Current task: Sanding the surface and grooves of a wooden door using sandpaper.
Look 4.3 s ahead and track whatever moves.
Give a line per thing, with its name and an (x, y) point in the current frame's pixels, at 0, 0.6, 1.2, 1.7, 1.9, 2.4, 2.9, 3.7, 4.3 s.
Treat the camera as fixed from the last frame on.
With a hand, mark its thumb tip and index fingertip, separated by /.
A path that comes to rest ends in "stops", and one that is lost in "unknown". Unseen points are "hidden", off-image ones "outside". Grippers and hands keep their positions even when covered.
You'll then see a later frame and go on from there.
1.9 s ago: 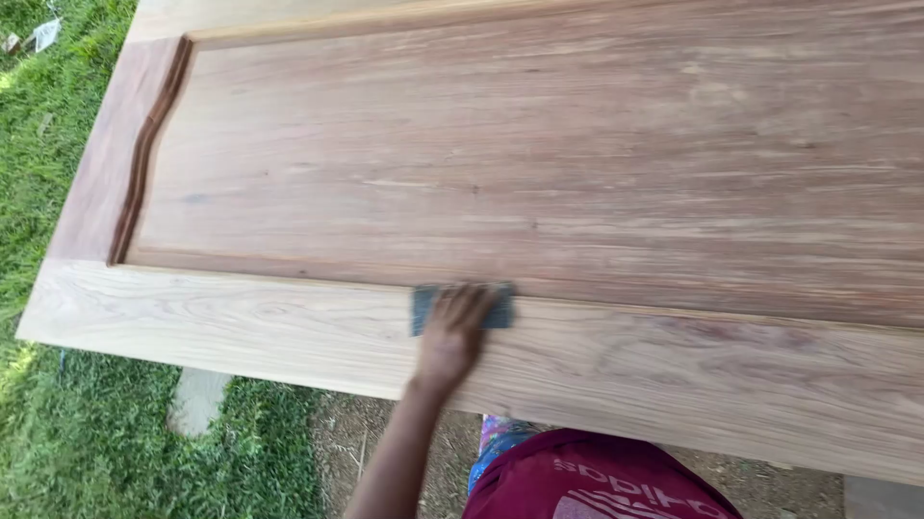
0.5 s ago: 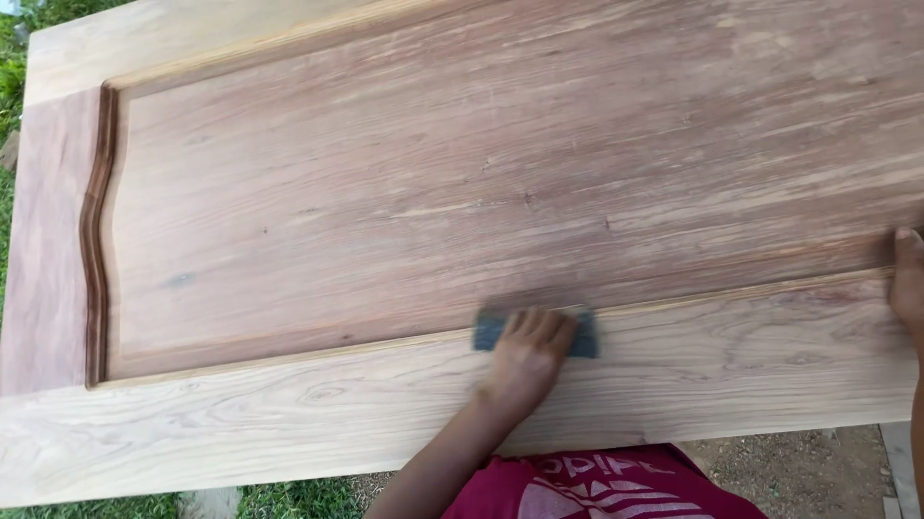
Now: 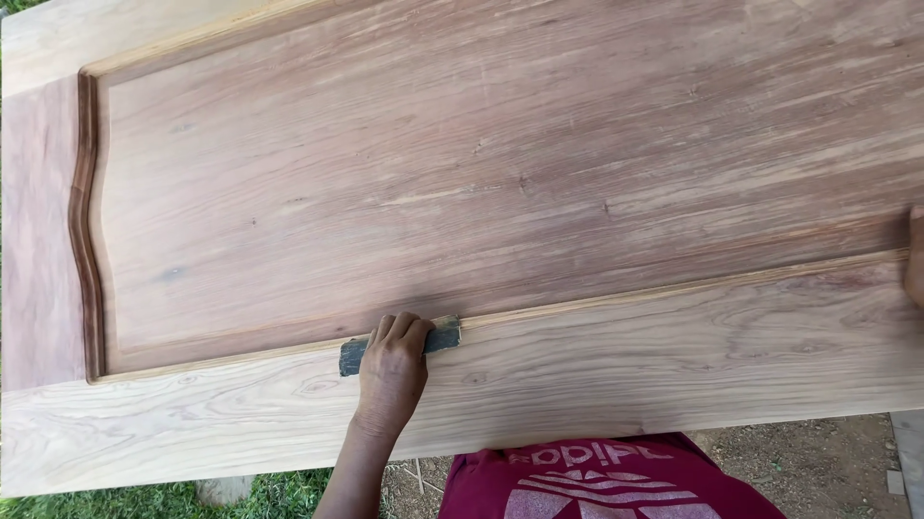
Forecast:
folded blue-gray sandpaper: (400, 345) (497, 315) (557, 312) (363, 345) (510, 298) (570, 304) (712, 291) (874, 248) (884, 224)
left hand: (416, 338)/(429, 327) (498, 311)/(519, 308) (553, 308)/(573, 306) (384, 329)/(396, 318) (526, 298)/(543, 287) (585, 306)/(602, 284) (739, 306)/(735, 255) (876, 258)/(900, 236) (895, 227)/(877, 220)
right hand: (912, 203)/(885, 205) (923, 205)/outside outside outside outside outside outside outside outside

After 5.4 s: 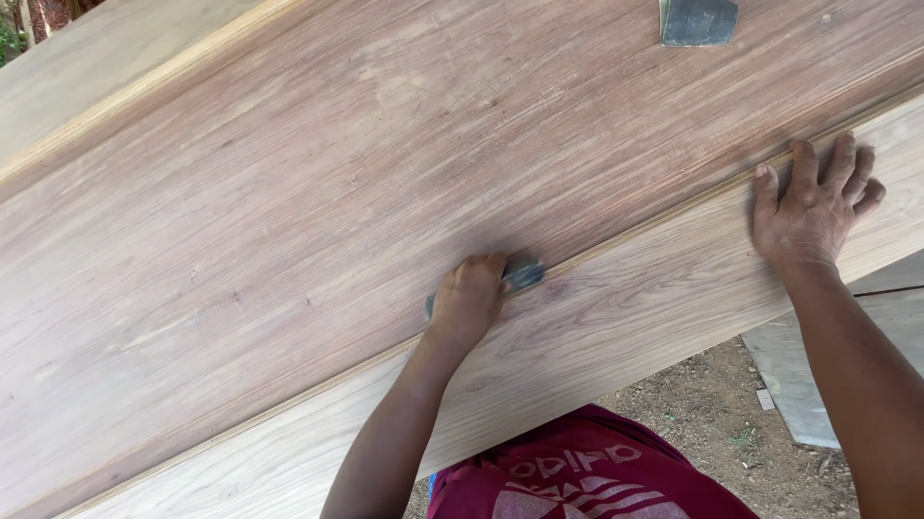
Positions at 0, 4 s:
folded blue-gray sandpaper: (485, 288) outside
left hand: (493, 283)/(495, 273) (63, 516)/(61, 507)

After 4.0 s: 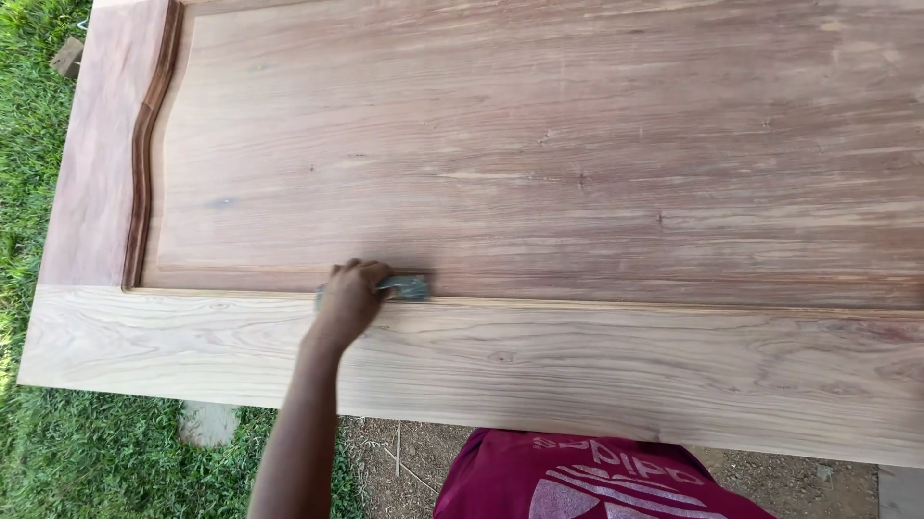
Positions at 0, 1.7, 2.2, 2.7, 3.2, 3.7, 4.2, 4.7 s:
folded blue-gray sandpaper: (375, 290) (416, 275) (462, 271) (794, 292) (543, 297) (827, 299) (870, 291) (631, 290)
left hand: (393, 291)/(394, 283) (435, 277)/(437, 265) (485, 271)/(490, 265) (794, 293)/(811, 295) (562, 300)/(577, 281) (856, 313)/(861, 289) (450, 304)/(441, 275) (271, 319)/(235, 313)

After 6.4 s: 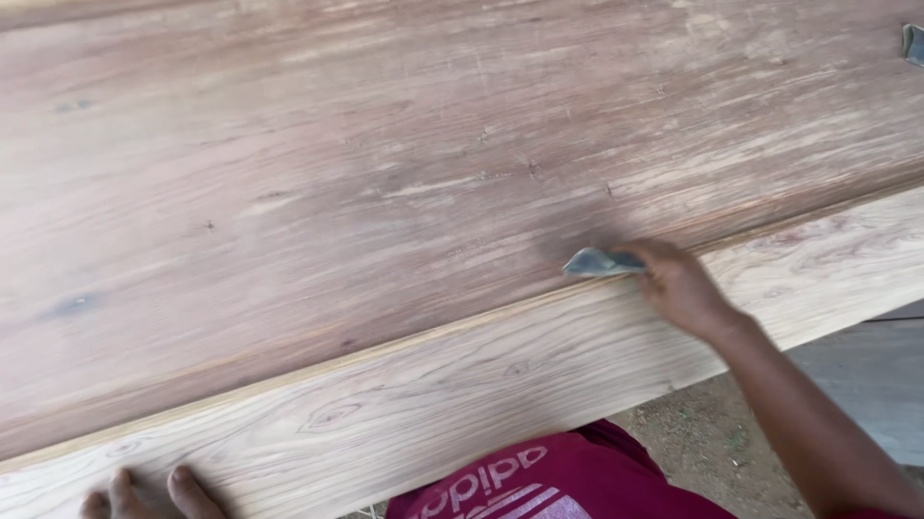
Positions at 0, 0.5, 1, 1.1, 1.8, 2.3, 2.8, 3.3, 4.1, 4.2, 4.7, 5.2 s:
folded blue-gray sandpaper: (621, 261) (626, 262) (623, 262) (616, 265) (569, 276) (511, 291) (558, 285) (492, 307) (643, 249) (629, 251) (369, 327) (538, 269)
right hand: (623, 278)/(602, 257) (623, 276)/(611, 260) (621, 276)/(604, 262) (613, 279)/(596, 266) (569, 293)/(546, 280) (520, 298)/(493, 299) (562, 293)/(533, 287) (494, 313)/(467, 310) (644, 253)/(632, 235) (626, 255)/(616, 239) (354, 314)/(359, 320) (539, 275)/(522, 269)

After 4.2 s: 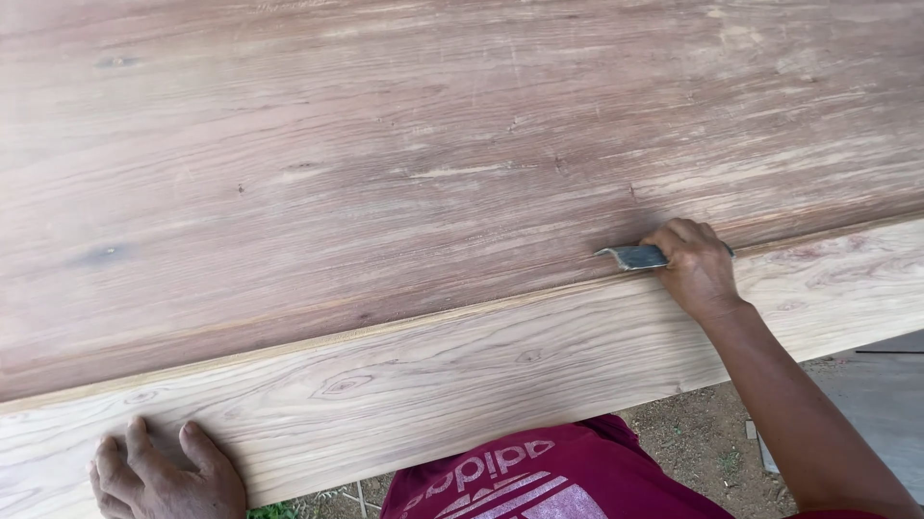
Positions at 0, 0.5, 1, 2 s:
folded blue-gray sandpaper: (661, 255) (400, 298) (570, 262) (393, 299)
left hand: (192, 431)/(141, 438) (174, 431)/(127, 433) (170, 435)/(130, 434) (142, 458)/(93, 452)
right hand: (658, 259)/(650, 242) (386, 284)/(389, 291) (570, 269)/(554, 261) (392, 296)/(382, 297)

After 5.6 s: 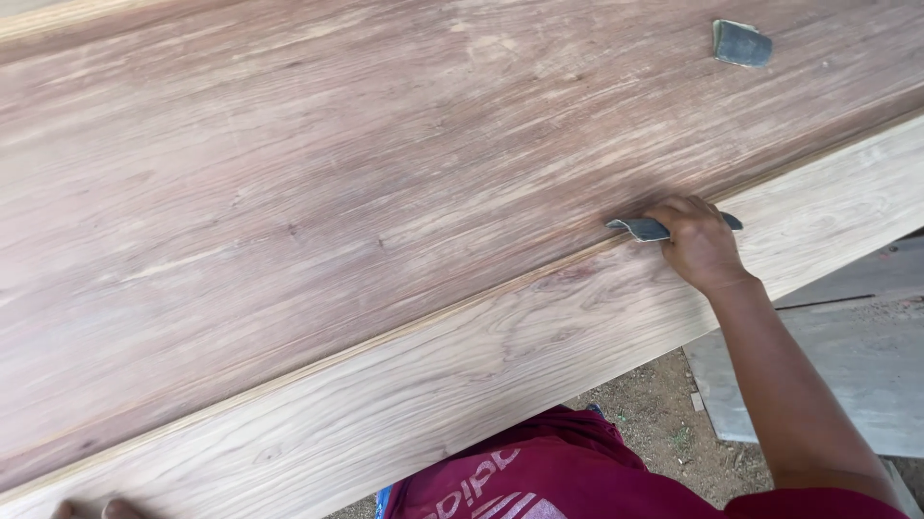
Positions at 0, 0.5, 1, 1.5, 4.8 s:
folded blue-gray sandpaper: (673, 226) (346, 374) (473, 339) (133, 476) (104, 507)
right hand: (650, 240)/(640, 219) (355, 384)/(318, 365) (436, 359)/(437, 330) (144, 486)/(107, 468) outside/(70, 483)

